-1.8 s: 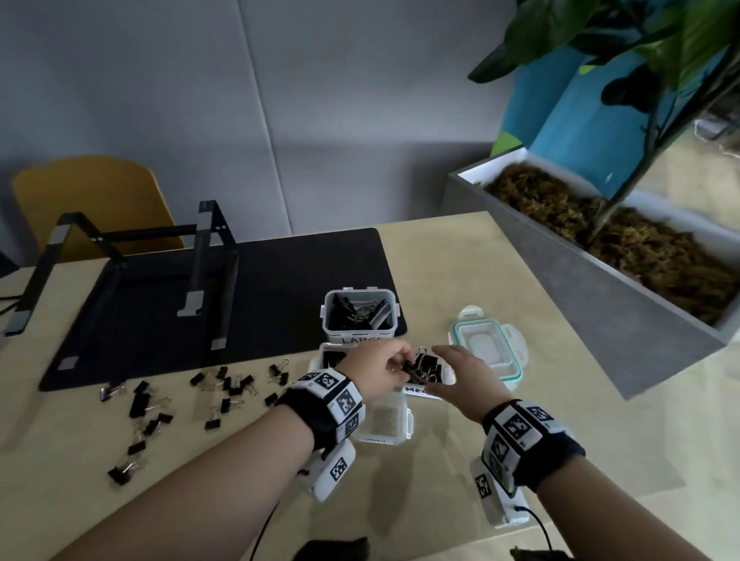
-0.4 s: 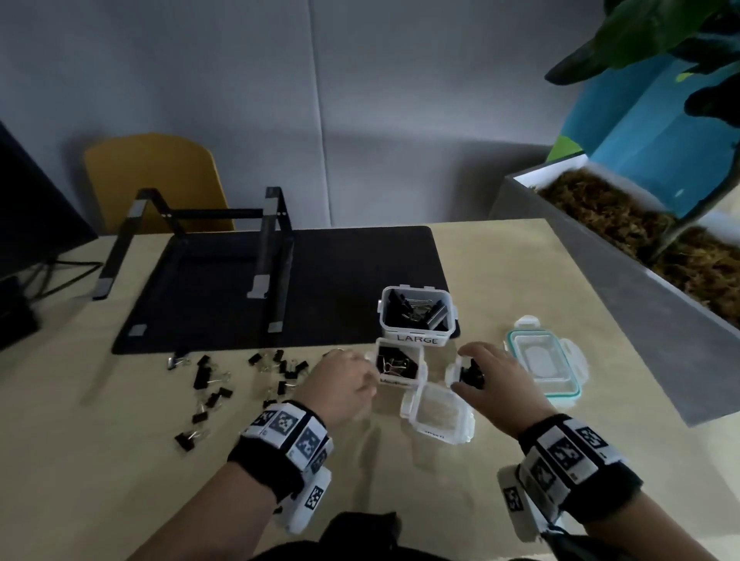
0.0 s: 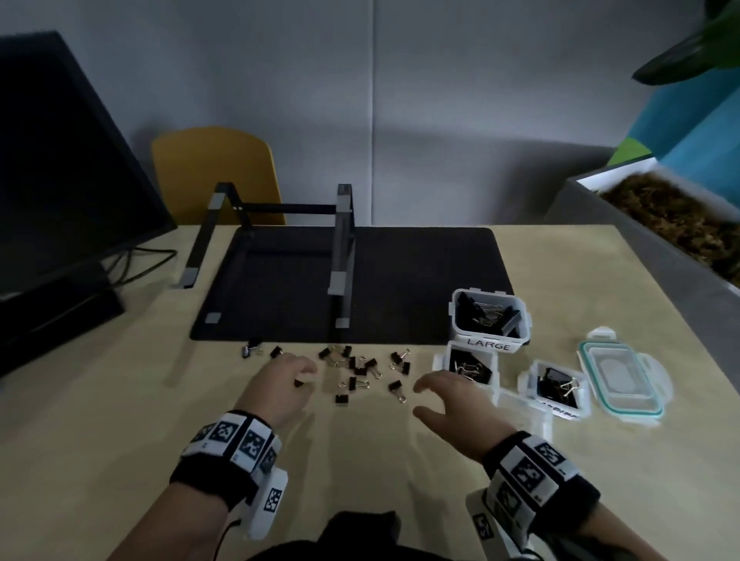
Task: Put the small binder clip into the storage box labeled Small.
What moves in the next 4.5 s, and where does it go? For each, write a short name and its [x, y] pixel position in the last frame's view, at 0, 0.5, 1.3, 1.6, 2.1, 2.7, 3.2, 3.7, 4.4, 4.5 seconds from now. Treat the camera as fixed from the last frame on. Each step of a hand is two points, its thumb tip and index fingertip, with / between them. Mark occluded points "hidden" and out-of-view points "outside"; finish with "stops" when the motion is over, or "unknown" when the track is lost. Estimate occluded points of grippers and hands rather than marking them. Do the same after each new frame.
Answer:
medium black binder clip: [278, 367] [278, 367] [302, 358] [363, 363] [435, 364] [474, 366] [468, 365] hidden hidden hidden
left hand: [312, 379]/[319, 368] [267, 379]/[277, 352] [309, 367]/[307, 350] [368, 374]/[369, 354] [444, 372]/[438, 356] [473, 367]/[481, 348] [463, 364]/[469, 342] [372, 396]/[382, 377] [344, 406]/[349, 395] [350, 406]/[353, 398]
right hand: [413, 404]/[409, 385] [358, 405]/[358, 393] [385, 400]/[384, 387] [469, 392]/[470, 377] [553, 393]/[557, 361] [551, 391]/[559, 362] [553, 392]/[556, 361] [499, 420]/[490, 395] [398, 404]/[390, 376] [398, 399]/[395, 387]

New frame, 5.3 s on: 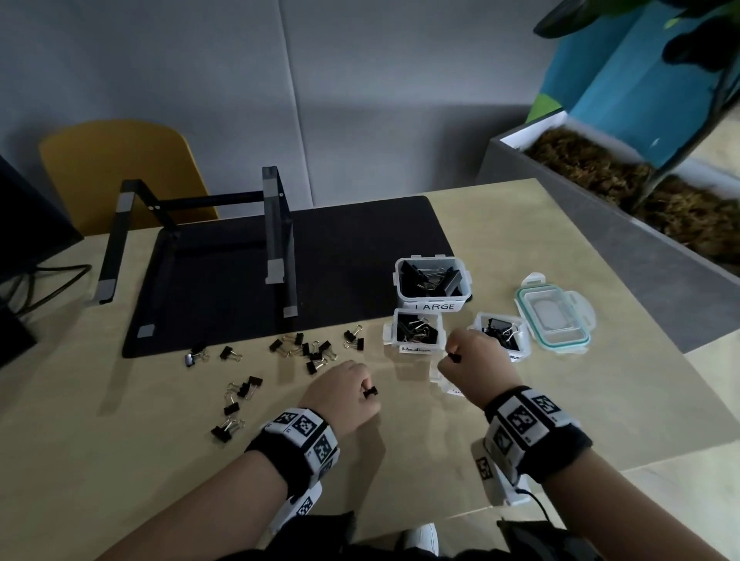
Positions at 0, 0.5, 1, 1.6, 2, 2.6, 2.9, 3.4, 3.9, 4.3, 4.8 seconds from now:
clear storage box labeled Small: [444, 377] [467, 372] stops
small black binder clip: [370, 392] [449, 366] [457, 364] [457, 364] [457, 364] hidden hidden hidden hidden hidden hidden
small black binder clip: [360, 344] [360, 344] [360, 344] [360, 344] [374, 353] hidden hidden hidden hidden hidden hidden
small black binder clip: [350, 337] [350, 337] [350, 337] [350, 337] [350, 337] [350, 337] [350, 333] [410, 344] hidden hidden hidden
small black binder clip: [325, 346] [325, 346] [325, 346] [325, 346] [325, 346] [325, 346] [325, 346] [325, 346] [325, 346] [326, 339] [435, 346]
left hand: [375, 392]/[370, 385] [456, 366]/[450, 357] [361, 351]/[359, 344] [362, 345]/[355, 338] [378, 356]/[367, 356] [431, 341]/[425, 337] [351, 338]/[345, 331] [414, 347]/[411, 341] [389, 341]/[386, 332] [330, 342]/[320, 337] [439, 348]/[439, 340]
right hand: [449, 358]/[448, 352] [462, 394]/[466, 339] [464, 389]/[464, 343] stops

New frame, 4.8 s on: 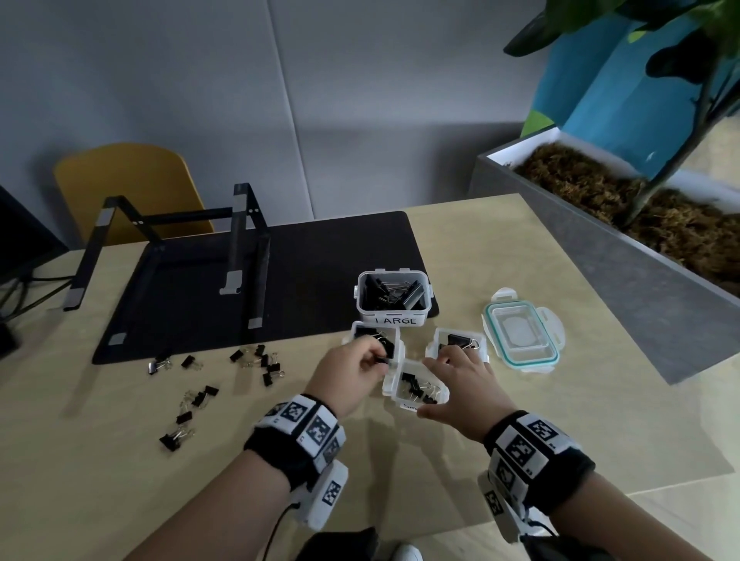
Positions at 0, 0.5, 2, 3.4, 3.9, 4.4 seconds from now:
small black binder clip: [267, 378] [267, 378] [253, 390] hidden hidden hidden
small black binder clip: [265, 361] [265, 361] [265, 361] hidden [274, 360] [284, 374]
left hand: [385, 362]/[387, 354] [359, 377]/[362, 368] [259, 388]/[260, 378] [294, 364]/[292, 353] [278, 364]/[270, 364] [288, 372]/[278, 364]
right hand: [411, 405]/[418, 355] [401, 403]/[412, 352] [277, 368]/[291, 358] [409, 399]/[419, 354] stops

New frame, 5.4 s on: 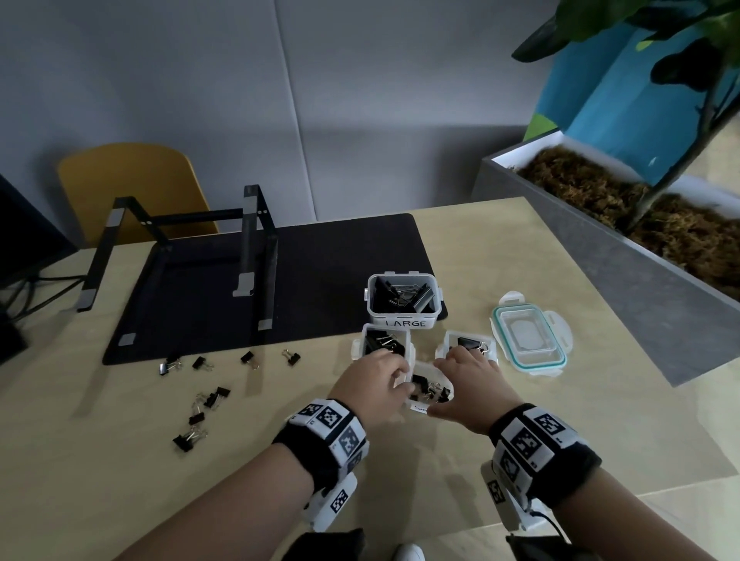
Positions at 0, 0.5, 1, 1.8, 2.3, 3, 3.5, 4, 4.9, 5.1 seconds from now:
small black binder clip: [293, 359] [293, 359] [297, 369] [363, 373] hidden hidden hidden hidden hidden hidden
small black binder clip: [247, 357] [251, 360] [254, 362] [314, 358] [408, 363] hidden hidden hidden hidden hidden
small black binder clip: [223, 392] [223, 392] [223, 392] [223, 392] [223, 392] [244, 389] [259, 386] [419, 382] hidden hidden
small black binder clip: [210, 400] [210, 400] [210, 400] [210, 400] [210, 400] [210, 400] [210, 400] [210, 400] [298, 391] [319, 389]
left hand: [412, 378]/[410, 366] [267, 366]/[268, 360] [257, 364]/[254, 358] [324, 369]/[329, 350] [416, 370]/[423, 351] [257, 395]/[257, 380] [265, 385]/[259, 375] [424, 386]/[428, 369] [259, 391]/[253, 390] [326, 393]/[323, 386]
right hand: [422, 404]/[430, 358] [332, 372]/[332, 351] [288, 369]/[285, 359] [349, 376]/[351, 369] [424, 411]/[431, 354] stops

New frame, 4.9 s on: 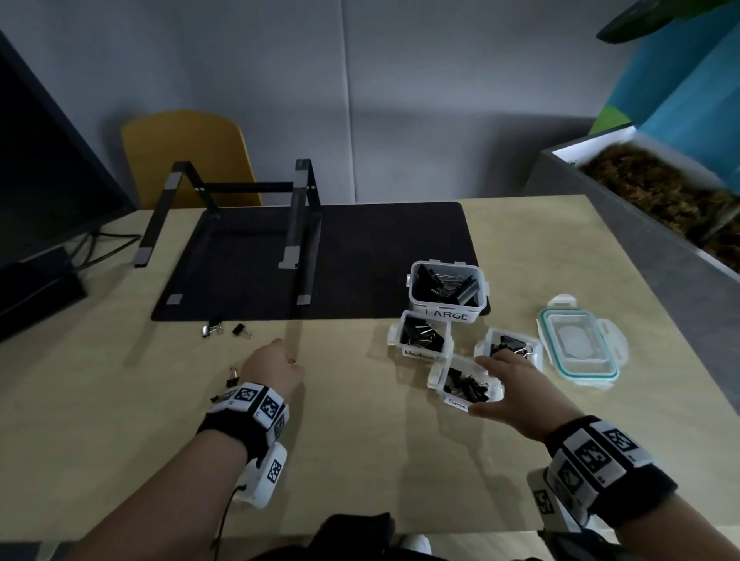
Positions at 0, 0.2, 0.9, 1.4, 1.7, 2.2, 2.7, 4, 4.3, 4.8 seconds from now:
small black binder clip: [336, 369] [355, 369] hidden hidden hidden hidden hidden hidden hidden hidden
small black binder clip: [232, 381] [232, 381] [232, 381] [232, 381] [232, 381] [237, 368] [265, 371] hidden hidden hidden
small black binder clip: [220, 404] [220, 404] [220, 404] [220, 404] [222, 395] [221, 392] [234, 387] [437, 365] hidden hidden
small black binder clip: hidden hidden hidden hidden [233, 384] [229, 380] [239, 380] [241, 380] [241, 380] [258, 379]
left hand: [294, 364]/[288, 362] [360, 375]/[358, 367] [354, 381]/[360, 361] [233, 404]/[215, 392] [219, 398]/[218, 392] [229, 389]/[227, 383] [238, 391]/[235, 386] [445, 375]/[446, 360] [322, 364]/[325, 355] [260, 379]/[259, 381]
right hand: [462, 405]/[470, 352] [463, 405]/[472, 351] [451, 397]/[456, 344] [286, 399]/[283, 377] [255, 391]/[239, 364] [246, 360]/[250, 356] [267, 370]/[276, 359] [460, 399]/[471, 351] stops

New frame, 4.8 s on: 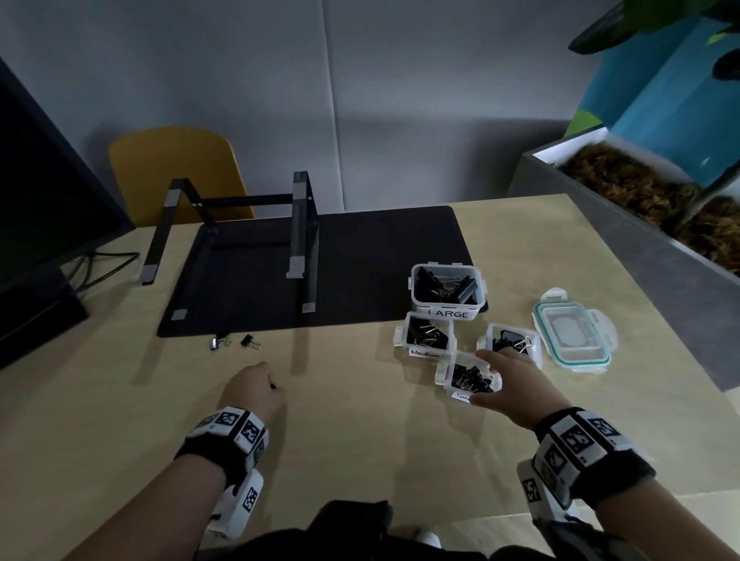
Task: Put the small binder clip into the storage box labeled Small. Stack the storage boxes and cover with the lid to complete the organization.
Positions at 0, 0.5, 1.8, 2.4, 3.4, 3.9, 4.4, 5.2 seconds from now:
small black binder clip: [273, 386] [454, 372] hidden hidden hidden hidden hidden hidden
small black binder clip: [247, 341] [247, 341] hidden [462, 357] hidden hidden hidden hidden
small black binder clip: [214, 344] [214, 344] [214, 344] [214, 344] [216, 344] [214, 351] [227, 348] [385, 348]
small black binder clip: [223, 335] [223, 335] [223, 335] [223, 335] [223, 336] [227, 341] [258, 343] [408, 347]
left hand: [273, 387]/[271, 389] [455, 371]/[455, 365] [279, 353]/[281, 352] [473, 364]/[471, 350] [226, 344]/[213, 345] [217, 351]/[214, 343] [229, 349]/[227, 346] [391, 355]/[393, 354]
right hand: [465, 392]/[474, 345] [466, 392]/[473, 345] [466, 391]/[472, 345] [466, 392]/[470, 345] [269, 350]/[266, 336] [228, 343]/[223, 329] [256, 343]/[257, 337] [454, 366]/[453, 358]

